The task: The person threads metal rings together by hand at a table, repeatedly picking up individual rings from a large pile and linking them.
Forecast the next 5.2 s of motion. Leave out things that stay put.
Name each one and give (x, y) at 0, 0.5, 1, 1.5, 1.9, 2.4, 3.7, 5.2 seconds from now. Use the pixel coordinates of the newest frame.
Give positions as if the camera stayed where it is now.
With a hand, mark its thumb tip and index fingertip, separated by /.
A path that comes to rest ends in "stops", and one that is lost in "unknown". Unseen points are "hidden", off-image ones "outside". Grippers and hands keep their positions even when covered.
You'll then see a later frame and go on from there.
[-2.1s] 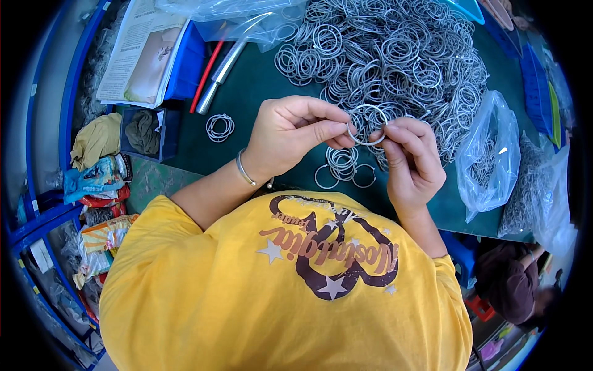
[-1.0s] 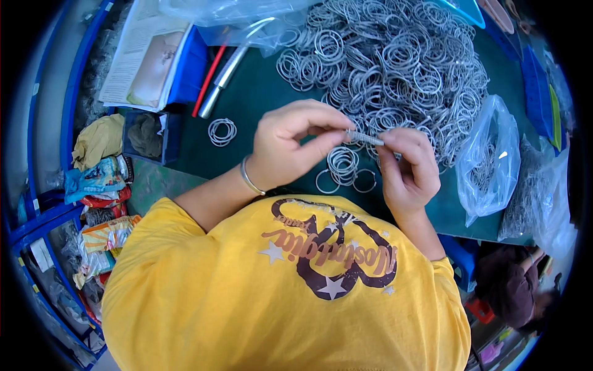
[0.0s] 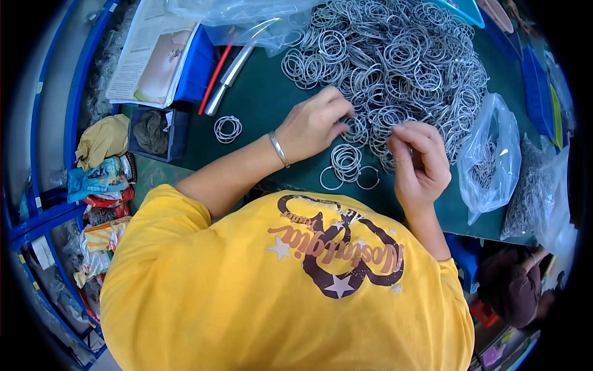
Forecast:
silver concentric ring set: (353, 128) (359, 130) (367, 132) (371, 128) (392, 138) hidden hidden hidden
silver concentric ring set: (346, 160) hidden hidden hidden hidden (343, 160) (346, 145) (360, 133)
left hand: (346, 128)/(351, 114) (342, 123)/(348, 114) (333, 117)/(342, 116) (334, 122)/(339, 105) (340, 140)/(348, 136) (340, 149)/(339, 137) (345, 133)/(350, 134) (342, 128)/(340, 119)
right hand: (393, 139)/(398, 130) (362, 143)/(367, 131) (378, 144)/(382, 134) (394, 133)/(407, 115) (408, 144)/(420, 130) (469, 146)/(476, 141) (365, 144)/(365, 137) (364, 139)/(376, 127)

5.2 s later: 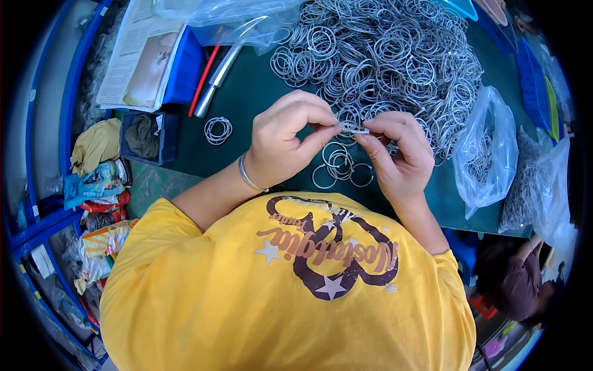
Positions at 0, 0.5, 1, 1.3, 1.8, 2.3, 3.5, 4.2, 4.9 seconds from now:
silver concentric ring set: (352, 130) (351, 130) (349, 132) (353, 122) (353, 120) (355, 119) outside hidden hidden
silver concentric ring set: hidden hidden hidden hidden hidden hidden hidden (322, 105) (340, 113)
left hand: (334, 126)/(331, 116) (337, 130)/(336, 120) (336, 133)/(337, 119) (334, 130)/(339, 118) (333, 124)/(342, 107) (329, 118)/(344, 109) outside (315, 111)/(313, 103) (322, 98)/(326, 94)
right hand: (356, 137)/(368, 124) (363, 138)/(370, 129) (354, 141)/(358, 130) (359, 141)/(362, 128) (360, 137)/(374, 122) (361, 133)/(371, 116) (380, 133)/(381, 127) (379, 134)/(379, 127) (351, 129)/(357, 116)

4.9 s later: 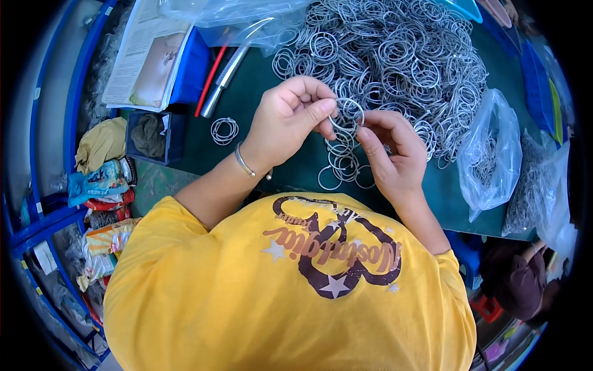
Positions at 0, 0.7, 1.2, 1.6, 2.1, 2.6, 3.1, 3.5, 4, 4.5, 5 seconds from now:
silver concentric ring set: (347, 115) (358, 130) (359, 132) (365, 132) (363, 131) (359, 129) (354, 128) (358, 130) (364, 130) stops
left hand: (329, 100)/(333, 96) (344, 133)/(346, 123) (345, 134)/(347, 120) (345, 136)/(346, 123) (344, 135)/(344, 123) (338, 129)/(343, 122) (342, 129)/(347, 128) (332, 116)/(346, 112) (332, 126)/(339, 115) (338, 128)/(348, 115) (339, 129)/(343, 123)
right hand: (358, 132)/(364, 118) (371, 137)/(377, 130) (369, 140)/(375, 133) (380, 133)/(379, 124) (376, 137)/(369, 123) (373, 138)/(374, 128) (362, 141)/(367, 128) (367, 141)/(371, 130) (373, 144)/(383, 126) (376, 143)/(380, 128) (381, 136)/(383, 125)

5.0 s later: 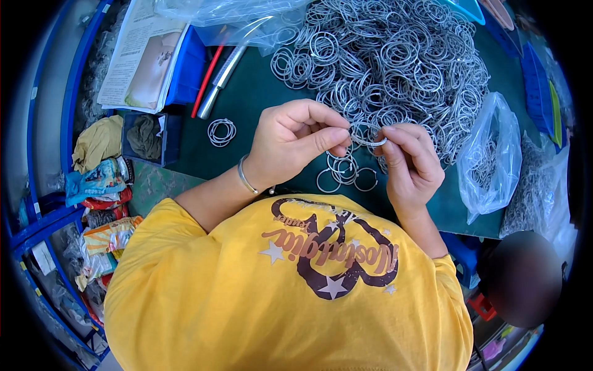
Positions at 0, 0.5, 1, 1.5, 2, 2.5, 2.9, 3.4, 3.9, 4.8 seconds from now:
silver concentric ring set: (368, 135) (373, 143) outside hidden hidden hidden hidden hidden hidden hidden
silver concentric ring set: hidden hidden hidden (339, 116) (354, 128) (361, 125) (363, 127) (409, 88) hidden hidden
silver concentric ring set: hidden hidden hidden hidden hidden hidden hidden hidden (326, 123) (353, 138)
left hand: (339, 133)/(343, 127) (352, 144)/(357, 132) outside (336, 124)/(331, 108) (341, 127)/(343, 116) (340, 120)/(340, 104) (342, 126)/(345, 108) (328, 131)/(329, 111) (316, 132)/(315, 124) (335, 139)/(336, 126)
right hand: (381, 140)/(383, 129) (377, 140)/(377, 131) (373, 142)/(370, 139) (380, 145)/(377, 142) (364, 137)/(368, 126) (381, 137)/(385, 122) (395, 131)/(378, 122) (426, 94)/(427, 91) outside (360, 151)/(363, 138)

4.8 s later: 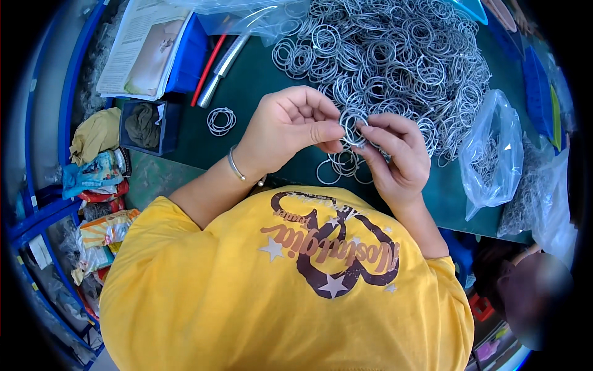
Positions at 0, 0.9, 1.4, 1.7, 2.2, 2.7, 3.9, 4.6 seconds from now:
silver concentric ring set: (354, 128) (366, 125) (361, 128) (360, 129) (358, 125) (374, 126) (351, 120) hidden
left hand: (336, 129)/(336, 116) (339, 118)/(341, 120) (338, 119)/(342, 126) (339, 125)/(345, 112) (341, 129)/(342, 110) (242, 95)/(239, 84) (351, 122)/(350, 114) (314, 103)/(319, 80)
right hand: (360, 142)/(364, 129) (386, 131)/(380, 123) (386, 126)/(373, 128) (382, 125)/(369, 131) (377, 131)/(363, 136) (386, 136)/(383, 129) (365, 105)/(354, 106) outside

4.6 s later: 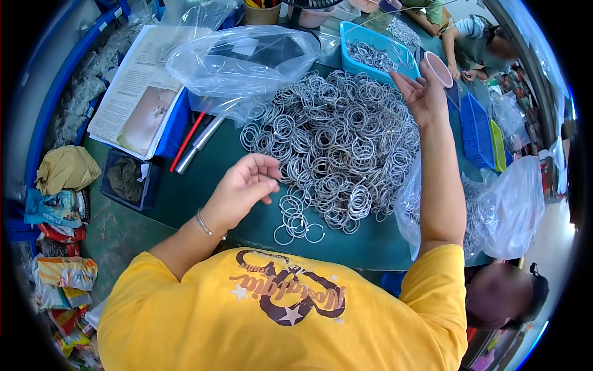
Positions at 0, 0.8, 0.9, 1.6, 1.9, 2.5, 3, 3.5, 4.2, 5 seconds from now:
silver metal ring: hidden (297, 223) (291, 218) (298, 199) (306, 196) (307, 199) (303, 210) (314, 196) (300, 198) (297, 213)
silver linked rings: hidden (290, 222) (286, 219) (289, 207) (294, 205) (287, 198) (287, 203) (287, 200) (283, 205) (280, 210)
silver concentric ring set: hidden (295, 196) (295, 196) hidden hidden hidden hidden hidden hidden (300, 185)
left hand: (272, 179)/(276, 161) (282, 219)/(284, 213) (282, 212)/(284, 208) (287, 211)/(290, 199) (287, 201)/(288, 196) (274, 186)/(281, 176) (281, 190)/(288, 185) (287, 199)/(290, 191) (290, 198)/(292, 193) (290, 182)/(288, 176)
right hand: (422, 64)/(412, 71) (304, 228)/(304, 220) (301, 224)/(302, 215) (308, 207)/(304, 202) (311, 200)/(309, 189) (314, 200)/(310, 188) (310, 208)/(305, 198) (324, 192)/(319, 187) (312, 206)/(314, 200) (313, 202)/(315, 192)

